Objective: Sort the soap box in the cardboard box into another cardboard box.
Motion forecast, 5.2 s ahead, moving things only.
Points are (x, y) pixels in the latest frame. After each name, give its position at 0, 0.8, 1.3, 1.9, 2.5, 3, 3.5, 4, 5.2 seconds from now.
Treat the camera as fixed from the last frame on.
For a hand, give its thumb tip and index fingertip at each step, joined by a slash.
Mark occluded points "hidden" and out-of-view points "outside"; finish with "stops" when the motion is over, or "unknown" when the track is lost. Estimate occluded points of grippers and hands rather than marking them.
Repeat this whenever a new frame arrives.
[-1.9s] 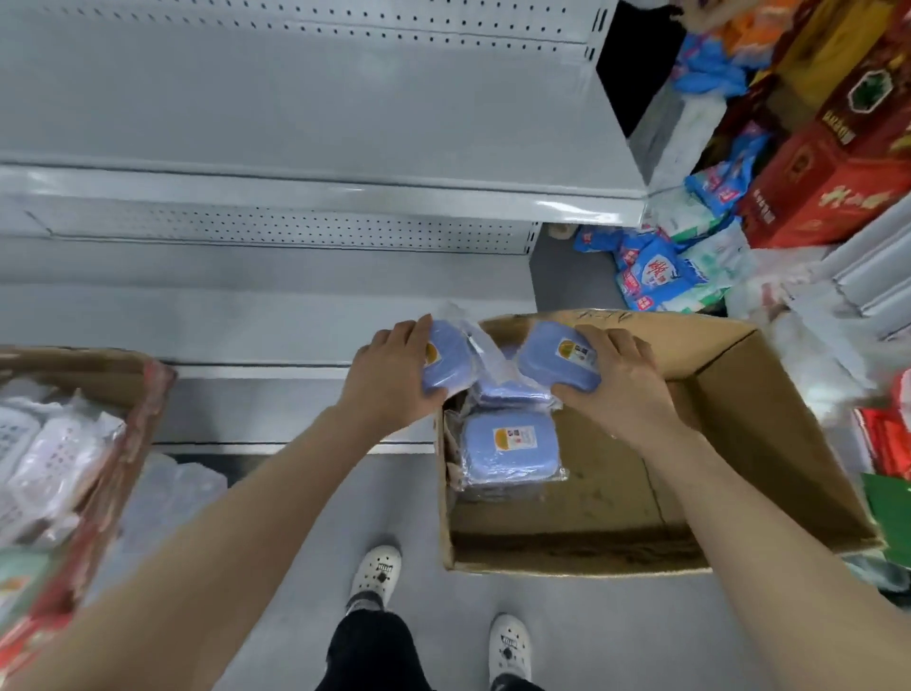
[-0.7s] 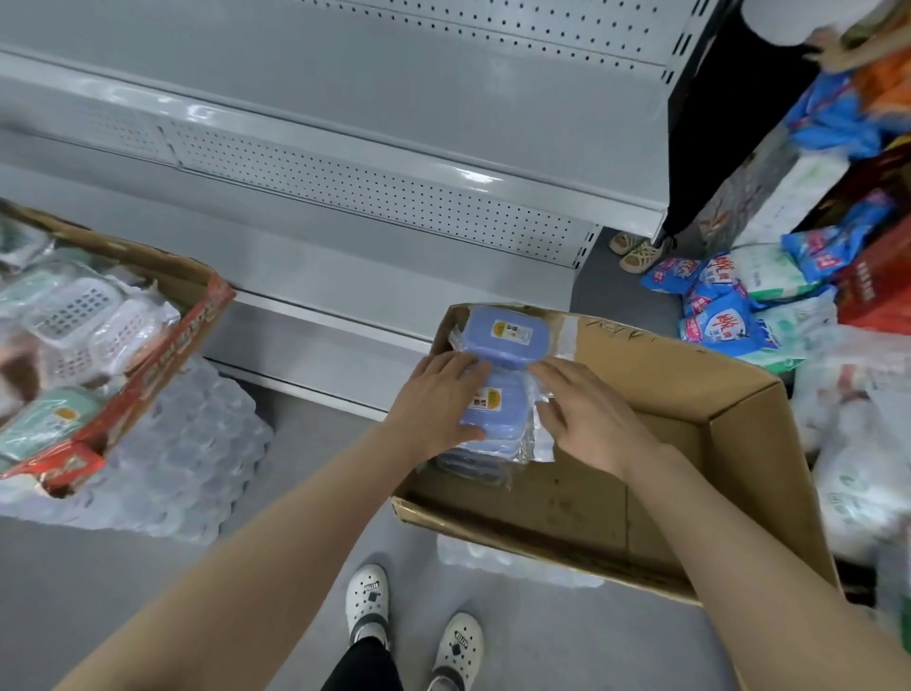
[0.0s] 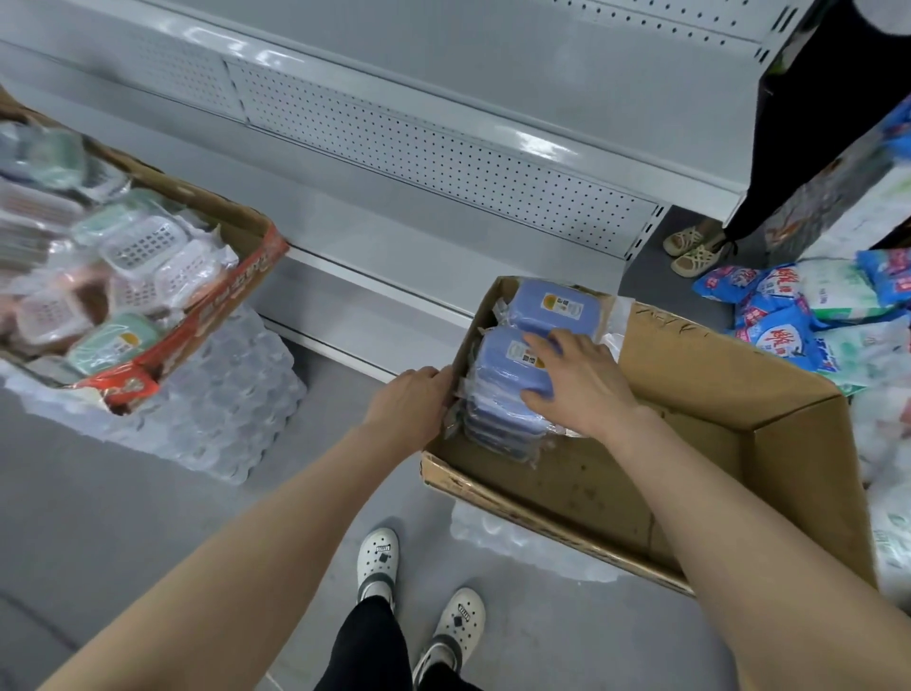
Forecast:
blue soap box in plastic wrap: hidden outside outside outside outside outside outside outside (49, 172)
blue soap box in plastic wrap: hidden hidden outside outside outside outside (30, 178) (35, 190) (184, 189)
left hand: (449, 400)/(453, 372) (84, 320)/(91, 280) outside outside outside outside outside outside (23, 192)/(45, 129)
right hand: (523, 385)/(528, 330) (186, 265)/(214, 235) (19, 244)/(25, 217) outside outside outside outside/(10, 140) outside/(18, 155) (122, 211)/(160, 146)

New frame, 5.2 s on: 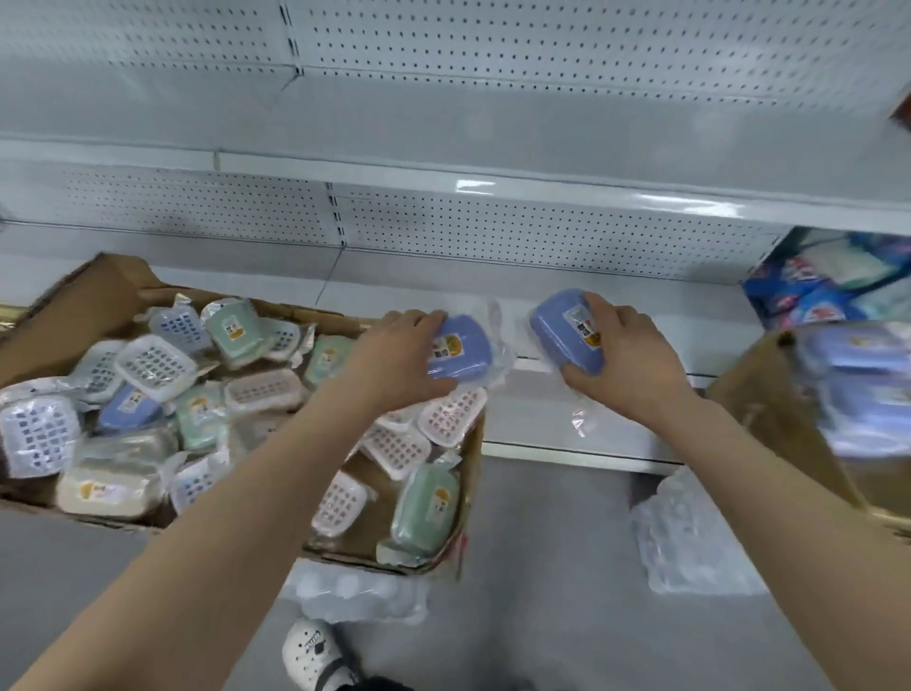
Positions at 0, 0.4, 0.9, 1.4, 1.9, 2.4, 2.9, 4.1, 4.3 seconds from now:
blue soap box in plastic wrap: (455, 349) (699, 354) (831, 316) outside outside outside outside outside outside
blue soap box in plastic wrap: (571, 331) (824, 370) outside outside outside outside outside outside hidden
left hand: (454, 376)/(444, 309) (701, 382)/(686, 319) (828, 340)/(809, 290) outside/(895, 297) outside outside outside outside outside
right hand: (566, 368)/(586, 299) (821, 406)/(862, 341) outside outside outside outside outside outside outside

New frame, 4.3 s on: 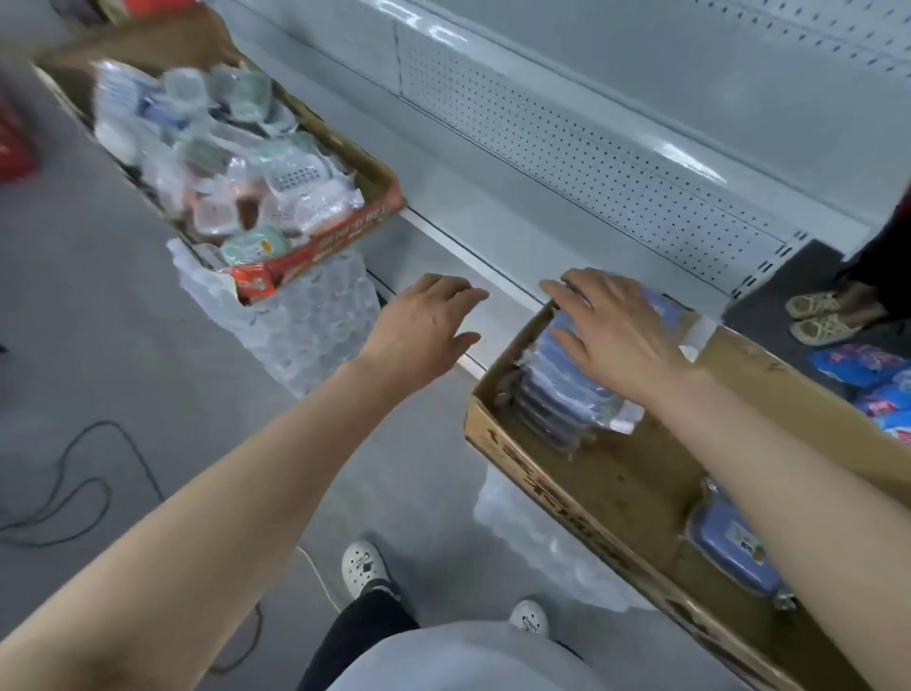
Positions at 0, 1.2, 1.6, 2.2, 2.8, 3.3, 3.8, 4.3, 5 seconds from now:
blue soap box in plastic wrap: hidden (106, 90) (106, 90) (115, 89) (107, 91) (116, 80) (139, 94) (143, 76) (248, 63)
blue soap box in plastic wrap: hidden (161, 107) (161, 107) (159, 113) (151, 85) (176, 89) (193, 106) (197, 95) (296, 92)
left hand: (475, 335)/(479, 293) (123, 133)/(118, 103) (110, 107)/(113, 87) (108, 103)/(114, 73) (100, 79)/(107, 68) (117, 87)/(119, 70) (150, 99)/(144, 91) (140, 89)/(144, 71) (228, 81)/(253, 53)
right hand: (561, 326)/(557, 284) (190, 117)/(185, 92) (173, 107)/(178, 88) (179, 117)/(171, 108) (165, 104)/(167, 76) (175, 104)/(198, 82) (190, 124)/(216, 104) (196, 113)/(223, 89) (299, 127)/(338, 91)

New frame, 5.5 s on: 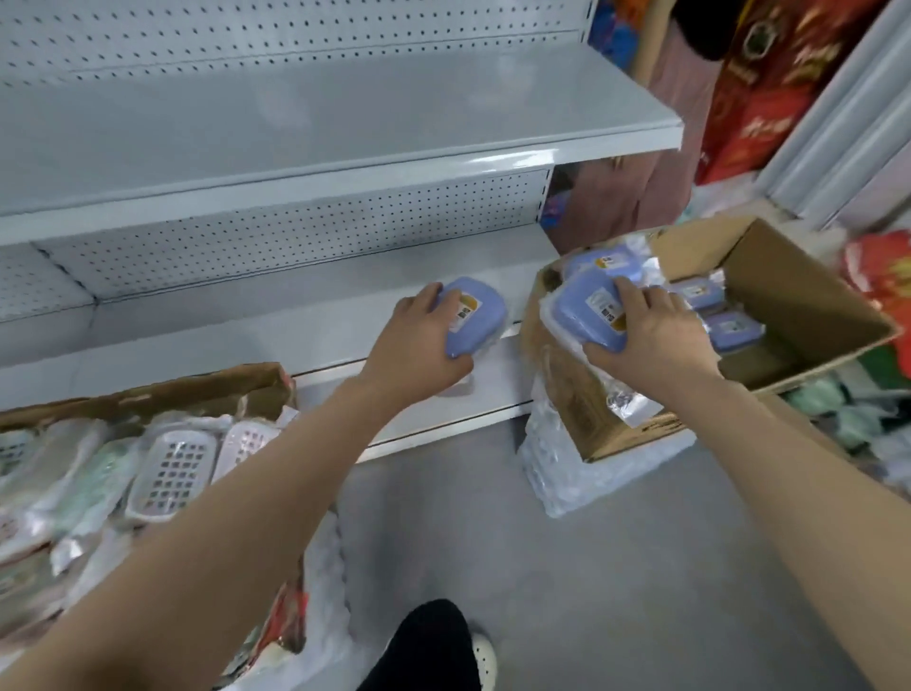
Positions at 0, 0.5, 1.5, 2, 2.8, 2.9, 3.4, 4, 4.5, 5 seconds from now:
blue soap box in plastic wrap: (730, 331) (730, 331) (730, 331) (730, 331) (730, 331) (730, 331) (730, 331) (737, 327) (746, 342) (731, 350)
blue soap box in plastic wrap: (468, 316) (571, 235) (654, 256) (635, 264) (712, 269) (703, 269) (651, 316) (661, 319) stops
blue soap box in plastic wrap: (594, 311) (669, 230) (733, 257) (657, 325) (742, 292) (742, 292) hidden hidden hidden hidden
left hand: (463, 357)/(451, 301) (561, 265)/(555, 230) (662, 285)/(631, 252) (647, 294)/(618, 258) (714, 291)/(698, 240) (684, 289)/(664, 246) (659, 285)/(632, 267) (730, 337)/(724, 307) (737, 344)/(732, 312) (757, 354)/(722, 315)
right hand: (592, 345)/(624, 282) (659, 267)/(695, 216) (716, 277)/(719, 235) (644, 341)/(642, 314) (731, 289)/(705, 239) (725, 287)/(712, 241) (659, 325)/(651, 299) (723, 288)/(704, 266) (719, 308)/(693, 279) (718, 294)/(712, 270)

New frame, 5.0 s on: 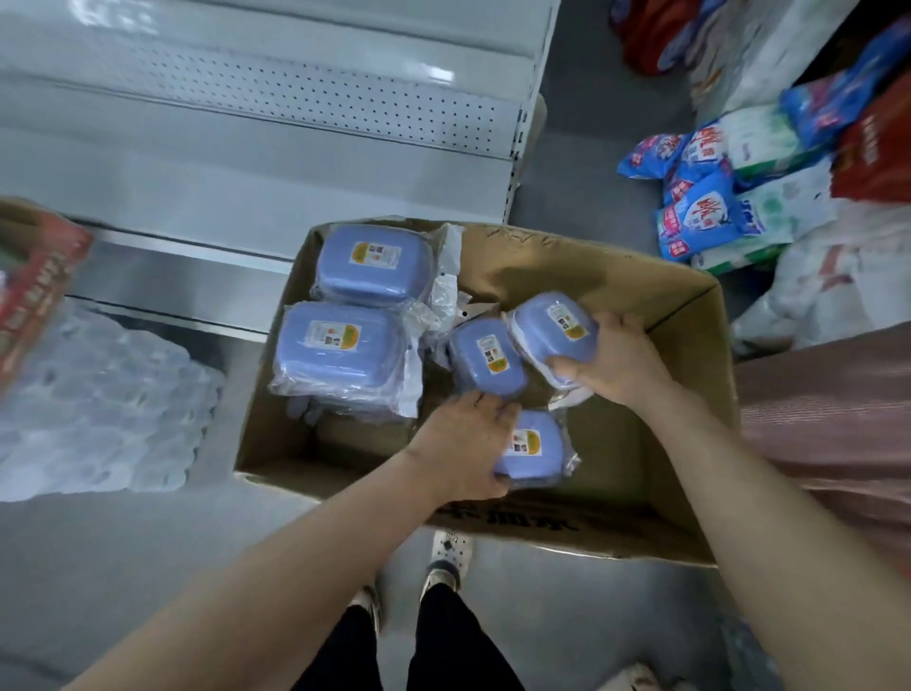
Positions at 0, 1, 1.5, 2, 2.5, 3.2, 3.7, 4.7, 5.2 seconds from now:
blue soap box in plastic wrap: (555, 331) (526, 357) (486, 339) (472, 343) (463, 362) hidden hidden hidden hidden
left hand: (510, 474)/(518, 397) (486, 402)/(491, 303) (387, 332)/(378, 271) (385, 331)/(378, 273) (327, 323)/(324, 274) outside outside outside outside
right hand: (550, 365)/(589, 326) (512, 407)/(568, 340) (476, 327)/(525, 310) (474, 330)/(507, 295) (450, 307)/(450, 252) outside outside outside outside

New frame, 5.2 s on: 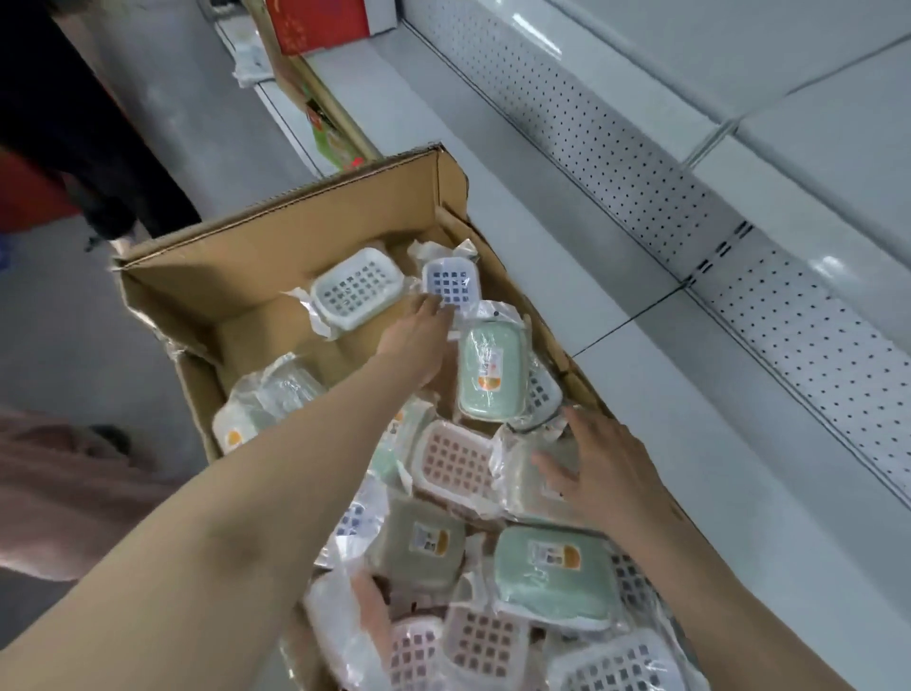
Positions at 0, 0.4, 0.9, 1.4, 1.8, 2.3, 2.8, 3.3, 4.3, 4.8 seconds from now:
blue soap box in plastic wrap: (450, 284) (433, 285) (387, 366) (355, 355) (307, 405) (263, 388) (307, 415) (351, 451) hidden hidden
blue soap box in plastic wrap: (353, 520) (353, 520) (353, 520) (353, 520) (353, 520) (323, 507) (407, 492) (499, 541) hidden hidden
green soap box in plastic wrap: (491, 369) (475, 367) (454, 415) (454, 393) (454, 393) (454, 393) (454, 393) (454, 393) hidden hidden
left hand: (429, 339)/(450, 300) (414, 328)/(425, 319) (382, 360)/(378, 338) (351, 398)/(341, 349) (302, 422)/(301, 371) (260, 413)/(258, 369) (296, 459)/(280, 376) (324, 510)/(319, 408) unknown
right hand: (536, 451)/(564, 400) (469, 386)/(515, 346) (494, 449)/(474, 390) (507, 517)/(557, 454) (375, 507)/(391, 463) (315, 546)/(326, 457) (411, 547)/(453, 436) (462, 622)/(544, 549) unknown

